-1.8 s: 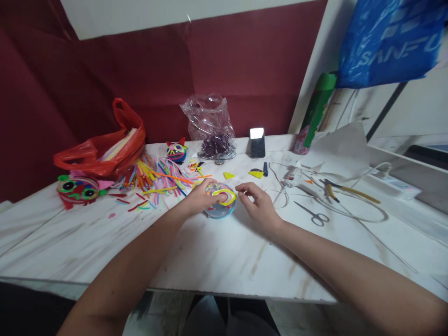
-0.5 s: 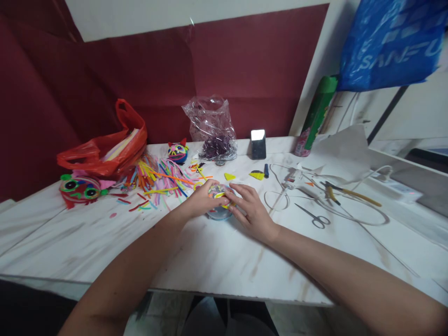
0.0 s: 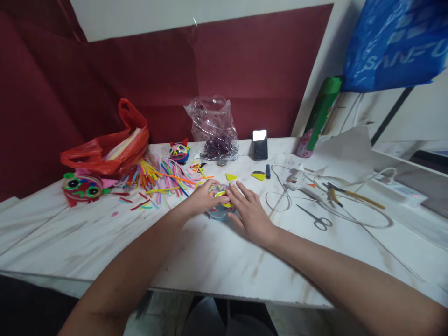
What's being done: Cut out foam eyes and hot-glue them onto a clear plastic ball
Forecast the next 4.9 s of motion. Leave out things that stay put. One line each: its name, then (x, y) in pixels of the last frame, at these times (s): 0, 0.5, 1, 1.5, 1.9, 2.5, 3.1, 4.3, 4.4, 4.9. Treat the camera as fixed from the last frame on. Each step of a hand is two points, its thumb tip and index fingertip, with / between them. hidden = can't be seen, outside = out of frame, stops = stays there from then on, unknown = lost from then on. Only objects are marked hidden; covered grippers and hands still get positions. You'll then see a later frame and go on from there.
clear plastic ball with blue trim: (220, 204) (220, 205) (219, 204) (219, 204) (220, 204) (222, 202) (223, 200) (230, 200) (231, 199) (231, 195)
yellow foam eye with red pupil: (223, 198) (225, 197) (225, 197) (225, 197) (226, 196) (233, 198) (239, 191) (233, 194) stops
left hand: (228, 199)/(222, 187) (222, 184)/(222, 186) (221, 185)/(221, 186) (223, 185)/(223, 186) (227, 196)/(222, 183) (230, 204)/(222, 181) (227, 199)/(222, 181) (230, 194)/(226, 196) stops
right hand: (228, 212)/(224, 191) (228, 214)/(223, 190) (228, 214)/(223, 191) (228, 214)/(224, 191) (230, 211)/(226, 190) (233, 198)/(238, 200) (237, 192)/(243, 198) (236, 201)/(238, 187) (236, 202)/(236, 187) (262, 174)/(257, 172)

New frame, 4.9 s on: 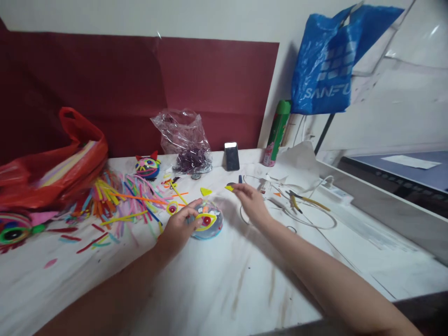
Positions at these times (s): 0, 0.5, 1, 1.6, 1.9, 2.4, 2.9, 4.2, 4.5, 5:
clear plastic ball with blue trim: (207, 221) (207, 227) (206, 226) (205, 222) (204, 222) (205, 223) (199, 223) stops
yellow foam eye with red pupil: (206, 221) (208, 251) (206, 250) (203, 235) (201, 232) (198, 232) hidden hidden hidden hidden
yellow foam eye with red pupil: (172, 208) (172, 208) (178, 205) (231, 206) (231, 216) (225, 213) (218, 221) (199, 224) stops
left hand: (204, 220)/(197, 224) (204, 252)/(207, 252) (200, 251)/(203, 250) (198, 233)/(195, 235) (197, 232)/(192, 233) (194, 230)/(189, 232) (198, 223)/(194, 200) (198, 226)/(193, 213) (197, 224)/(192, 212) (198, 227)/(205, 215)
right hand: (236, 194)/(231, 192) (204, 201)/(204, 203) (175, 210)/(175, 209) (229, 202)/(226, 197) (226, 214)/(227, 212) (224, 208)/(223, 206) (217, 215)/(216, 213) (212, 246)/(196, 234) (213, 246)/(198, 232) (213, 247)/(200, 230)

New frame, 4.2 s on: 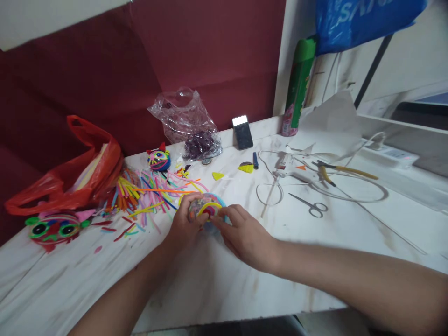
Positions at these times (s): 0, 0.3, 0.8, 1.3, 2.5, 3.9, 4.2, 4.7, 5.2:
clear plastic ball with blue trim: (209, 212) (209, 213) (207, 211) (205, 210) (206, 211) (203, 212) (203, 210) (204, 210) (200, 217)
yellow foam eye with red pupil: (209, 210) (209, 209) (210, 210) (203, 202) (202, 204) (202, 202) (208, 195) (211, 196) (200, 205)
left hand: (208, 212)/(202, 199) (206, 211)/(201, 199) (207, 214)/(213, 200) (199, 204)/(206, 200) (205, 208)/(206, 200) (206, 218)/(199, 186) (187, 204)/(191, 189) (191, 202)/(193, 192) (206, 210)/(199, 196)
right hand: (224, 231)/(206, 221) (225, 231)/(209, 219) (225, 232)/(209, 217) (234, 209)/(224, 204) (227, 217)/(210, 205) (217, 216)/(199, 206) (220, 212)/(206, 201) (221, 210)/(212, 198) (216, 227)/(199, 210)

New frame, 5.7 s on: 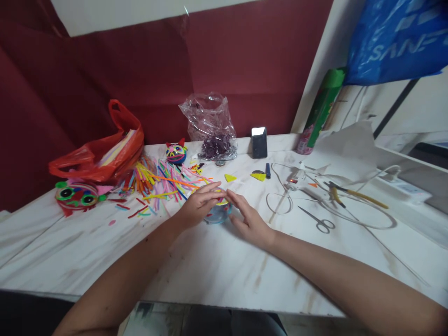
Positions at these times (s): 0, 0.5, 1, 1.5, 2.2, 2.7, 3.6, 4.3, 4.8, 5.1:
yellow foam eye with red pupil: (219, 197) (209, 196) stops
white hot glue gun: (298, 178) (298, 178) (298, 178) (298, 178) (302, 177) (294, 176) (259, 201) stops
left hand: (217, 200)/(225, 195) (210, 203)/(213, 201) (211, 205)/(213, 203) (213, 209)/(213, 200) (214, 209)/(212, 200) (214, 208)/(213, 201) (208, 204)/(210, 199) (210, 206)/(212, 201) stops
right hand: (230, 216)/(226, 190) (240, 194)/(236, 181) (233, 211)/(223, 210) (315, 167)/(307, 168) (305, 188)/(308, 186) (296, 186)/(285, 192) (264, 211)/(256, 222) (263, 210)/(261, 225) stops

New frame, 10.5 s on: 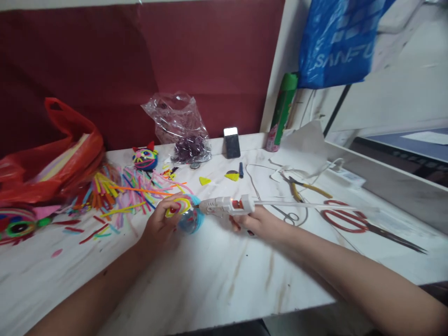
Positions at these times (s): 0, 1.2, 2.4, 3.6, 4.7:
white hot glue gun: (228, 206) (233, 206) (233, 209) (234, 207) (244, 189)
right hand: (234, 218)/(238, 232) (234, 217)/(238, 230) (235, 221)/(239, 231) (237, 218)/(240, 231) (243, 199)/(240, 204)

